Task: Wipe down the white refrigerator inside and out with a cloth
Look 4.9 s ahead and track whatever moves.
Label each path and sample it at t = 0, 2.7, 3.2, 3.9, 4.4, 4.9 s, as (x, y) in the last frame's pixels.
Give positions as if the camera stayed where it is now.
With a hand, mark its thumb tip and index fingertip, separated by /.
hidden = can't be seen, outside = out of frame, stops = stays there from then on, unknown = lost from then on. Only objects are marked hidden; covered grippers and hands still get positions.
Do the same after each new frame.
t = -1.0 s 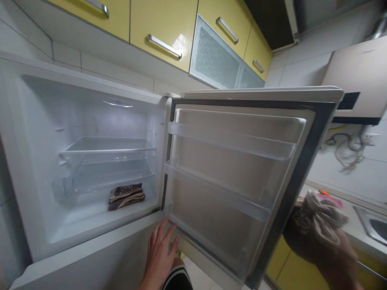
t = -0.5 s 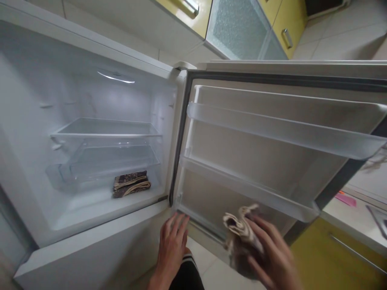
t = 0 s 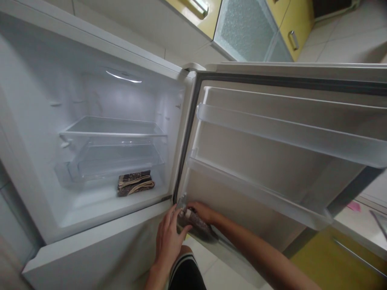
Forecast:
brown patterned cloth: (198, 226) (209, 224) (209, 224) (191, 222) (192, 213) (205, 228)
folded brown patterned cloth: (135, 183) hidden (355, 212) stops
white refrigerator door: (266, 165) (232, 156) (250, 157) (261, 164) stops
left hand: (186, 222)/(182, 210) (211, 251)/(217, 237) (198, 233)/(192, 210) (191, 226)/(184, 206) (187, 222)/(182, 206) (185, 187)/(180, 180)

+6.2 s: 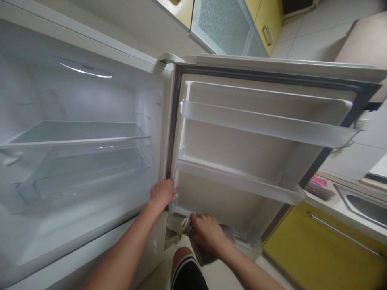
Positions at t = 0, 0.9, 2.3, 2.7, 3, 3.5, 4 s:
brown patterned cloth: (206, 242) (173, 218) (200, 232) (227, 234) (186, 181) (181, 179) (218, 189)
white refrigerator door: (245, 160) (245, 160) (243, 161) (239, 154) (238, 157) (234, 156) (229, 156)
left hand: (176, 188)/(171, 188) (173, 225)/(172, 216) (189, 235)/(188, 224) (194, 235)/(193, 223) (195, 235)/(191, 228) (195, 231)/(192, 226) (195, 230)/(193, 223)
right hand: (193, 234)/(192, 224) (182, 217)/(175, 211) (190, 233)/(185, 230) (222, 233)/(216, 232) (185, 192)/(175, 185) (187, 181)/(180, 172) (227, 193)/(218, 183)

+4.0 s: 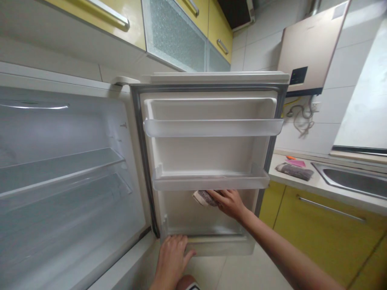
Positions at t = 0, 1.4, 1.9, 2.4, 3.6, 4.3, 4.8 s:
brown patterned cloth: (206, 198) (240, 280) (166, 271) hidden (199, 244) (188, 277) (196, 267)
white refrigerator door: (209, 161) (207, 160) (217, 158) (212, 159) stops
left hand: (190, 251)/(188, 243) (226, 255)/(220, 260) (226, 257)/(217, 259) (199, 257)/(193, 243) (189, 256)/(191, 226) (171, 255)/(182, 236) (170, 228)/(173, 227)
right hand: (215, 199)/(204, 192) (252, 265)/(237, 264) (164, 279)/(164, 271) unknown

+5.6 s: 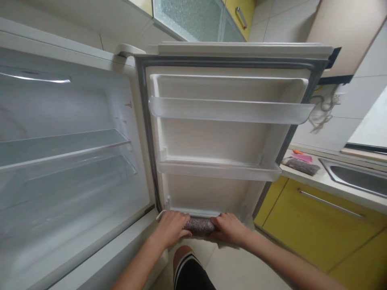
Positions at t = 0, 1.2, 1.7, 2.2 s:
brown patterned cloth: (200, 227) (240, 253) (227, 247) (224, 251)
left hand: (191, 234)/(188, 223) (222, 260)/(218, 238) (209, 251)/(210, 243) (197, 245)/(201, 236)
right hand: (212, 236)/(214, 227) (295, 185)/(274, 183) (295, 186)/(272, 186) (293, 185)/(272, 186)

